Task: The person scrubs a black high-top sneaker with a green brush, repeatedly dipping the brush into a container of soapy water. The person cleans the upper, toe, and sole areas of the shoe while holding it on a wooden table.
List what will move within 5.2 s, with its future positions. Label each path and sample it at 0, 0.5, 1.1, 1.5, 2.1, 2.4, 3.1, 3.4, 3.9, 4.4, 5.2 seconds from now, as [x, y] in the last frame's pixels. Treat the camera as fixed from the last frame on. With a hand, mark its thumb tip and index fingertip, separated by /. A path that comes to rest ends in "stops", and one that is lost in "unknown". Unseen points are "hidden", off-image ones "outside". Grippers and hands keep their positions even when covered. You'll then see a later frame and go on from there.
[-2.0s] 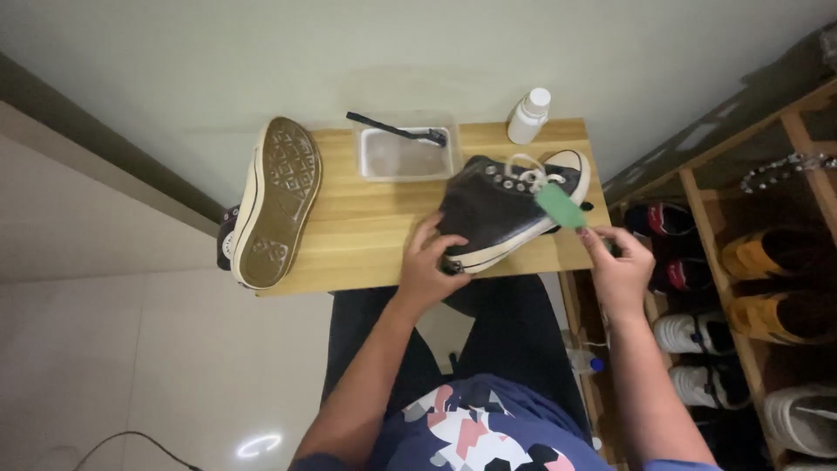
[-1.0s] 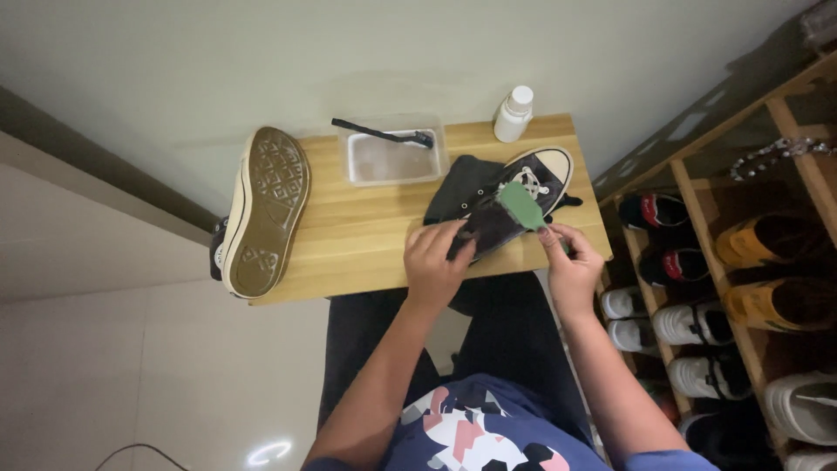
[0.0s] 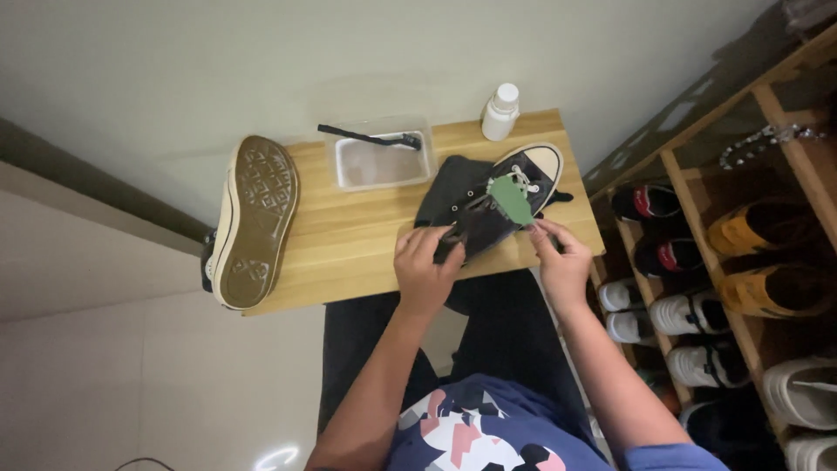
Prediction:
green scrub brush: [517, 208] [566, 197] [557, 194] [535, 204] [444, 164] [375, 158] [373, 155] [379, 161] [412, 150] [412, 152] [557, 207]
left hand: [462, 240]/[453, 231] [474, 260]/[488, 249] [475, 268]/[488, 267] [473, 269]/[487, 266] [474, 269]/[486, 267] [472, 269]/[485, 264] [473, 264]/[486, 263] [475, 268]/[486, 264] [474, 268]/[486, 265] [473, 267]/[488, 264] [474, 232]/[468, 227]
right hand: [530, 227]/[535, 219] [579, 214]/[583, 211] [568, 214]/[570, 207] [549, 220]/[551, 212] [468, 173]/[465, 161] [397, 158]/[393, 150] [406, 149]/[395, 154] [402, 154]/[390, 150] [433, 142]/[435, 123] [431, 145]/[433, 124] [573, 228]/[572, 216]

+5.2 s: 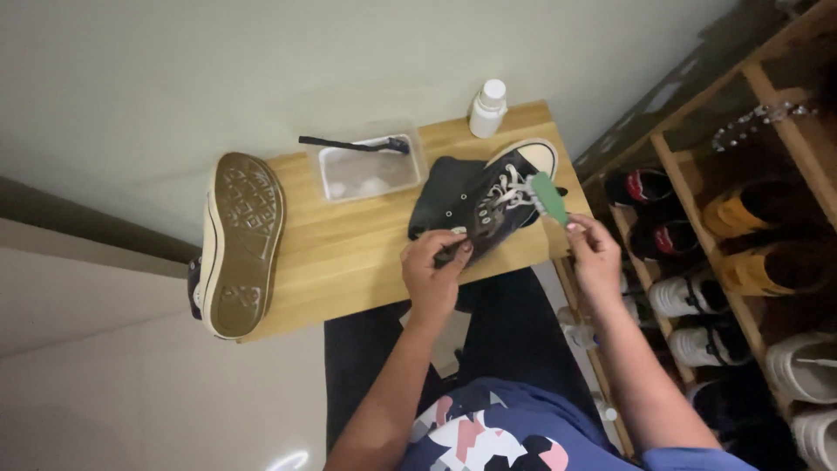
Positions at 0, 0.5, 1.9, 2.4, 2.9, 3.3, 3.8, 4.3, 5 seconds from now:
green scrub brush: [553, 205] [546, 198] [539, 188] [569, 176] [548, 186] [545, 197] [535, 198] [533, 209] [554, 199]
right hand: [572, 226]/[570, 213] [561, 218]/[560, 202] [554, 212]/[555, 193] [585, 199]/[586, 184] [560, 209]/[562, 196] [560, 218]/[559, 202] [546, 221]/[546, 205] [545, 233]/[545, 215] [562, 225]/[564, 207]

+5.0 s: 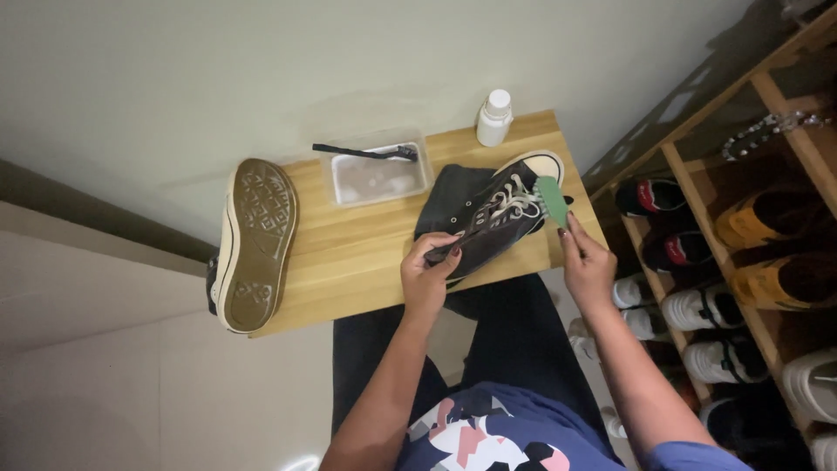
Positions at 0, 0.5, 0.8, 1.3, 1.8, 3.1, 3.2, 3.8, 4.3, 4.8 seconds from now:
green scrub brush: [556, 208] [538, 218] [518, 235] [525, 228] [518, 227] [488, 236] [491, 237] [471, 239] [468, 256] [491, 243]
left hand: [465, 248]/[458, 240] [458, 240]/[455, 236] [452, 232]/[450, 227] [450, 226]/[446, 226] [448, 224]/[445, 224] [445, 226]/[442, 223] [444, 226]/[442, 224] [440, 225]/[436, 223] [428, 218]/[434, 235] [431, 215]/[439, 230]
right hand: [564, 233]/[565, 216] [548, 251]/[546, 239] [526, 259]/[521, 238] [531, 258]/[531, 232] [524, 258]/[521, 230] [495, 274]/[494, 241] [499, 272]/[498, 242] [489, 273]/[481, 244] [483, 283]/[475, 268] [499, 278]/[495, 255]

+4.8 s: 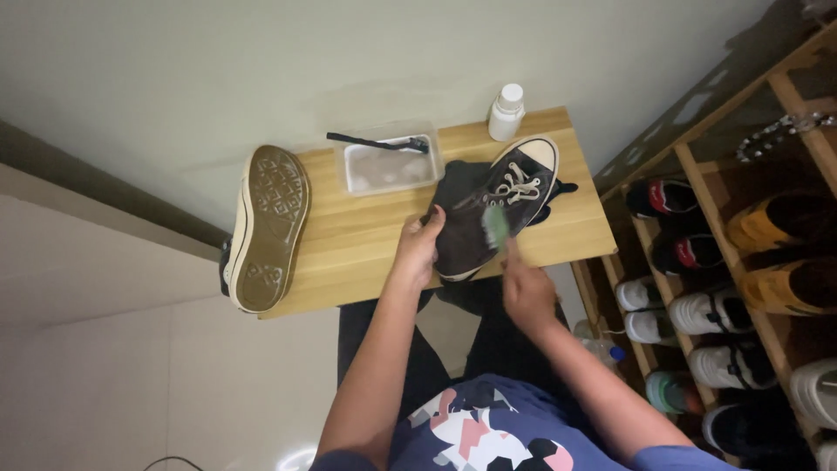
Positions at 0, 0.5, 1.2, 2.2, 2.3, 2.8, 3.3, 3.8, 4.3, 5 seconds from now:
green scrub brush: [500, 233] [498, 228] [473, 235] [473, 248] [470, 252] [474, 251] [485, 260] [498, 267] [496, 234] [514, 222]
left hand: [441, 203]/[448, 219] [443, 203]/[449, 218] [437, 207]/[450, 215] [432, 205]/[436, 221] [438, 199]/[439, 220] [440, 197]/[443, 215] [439, 206]/[449, 213] [440, 206]/[449, 216] [438, 209]/[450, 210] [440, 224]/[444, 223]
right hand: [506, 268]/[503, 245] [506, 261]/[503, 237] [492, 257]/[481, 237] [490, 268]/[492, 268] [488, 265]/[495, 268] [493, 267]/[494, 267] [503, 273]/[499, 274] [512, 285]/[514, 297] [506, 269]/[503, 237] [517, 259]/[515, 230]

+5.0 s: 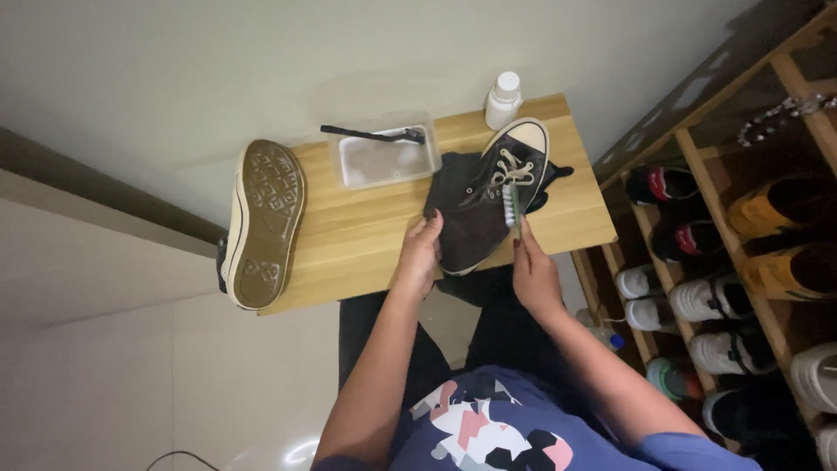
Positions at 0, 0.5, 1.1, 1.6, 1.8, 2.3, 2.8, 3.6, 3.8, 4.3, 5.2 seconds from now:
green scrub brush: [515, 212] [500, 222] [502, 220] [498, 221] [508, 219] [502, 222] [498, 228] [524, 213] [524, 214] [499, 222] [497, 227]
right hand: [518, 249]/[517, 220] [508, 258]/[507, 230] [512, 256]/[508, 222] [506, 260]/[503, 222] [518, 253]/[514, 220] [511, 258]/[507, 224] [505, 263]/[501, 229] [535, 251]/[530, 217] [526, 250]/[522, 219] [507, 263]/[502, 232] [504, 264]/[507, 231]

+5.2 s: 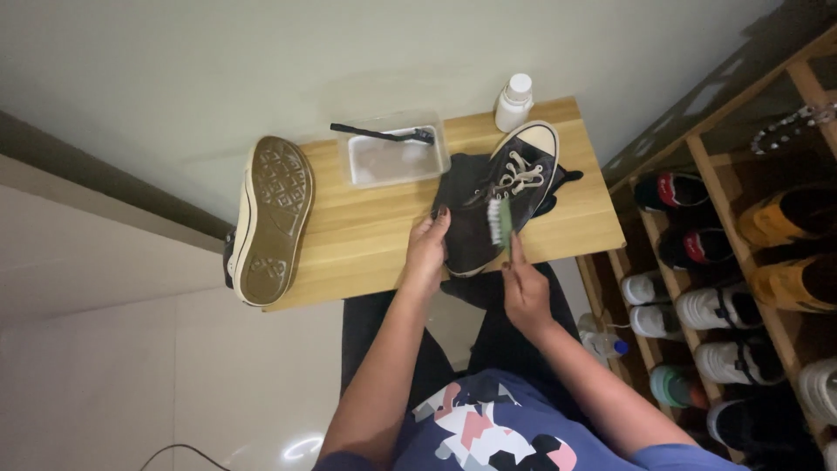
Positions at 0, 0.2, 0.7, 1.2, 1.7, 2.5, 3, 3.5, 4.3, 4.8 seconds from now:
green scrub brush: [504, 229] [506, 229] [500, 237] [499, 233] [496, 235] [490, 245] [517, 219] [514, 221] [523, 217] [506, 235]
left hand: [451, 202]/[459, 212] [450, 206]/[458, 209] [469, 227]/[470, 217] [485, 246]/[479, 208] [481, 242]/[478, 211] [473, 236]/[470, 208] [480, 235]/[476, 212] [491, 238]/[480, 214] stops
right hand: [509, 266]/[514, 233] [511, 268]/[515, 233] [498, 277]/[503, 241] [497, 277]/[502, 239] [495, 282]/[496, 243] [488, 291]/[490, 252] [517, 262]/[521, 227] [519, 262]/[514, 226] [526, 262]/[523, 223] [517, 273]/[507, 246]

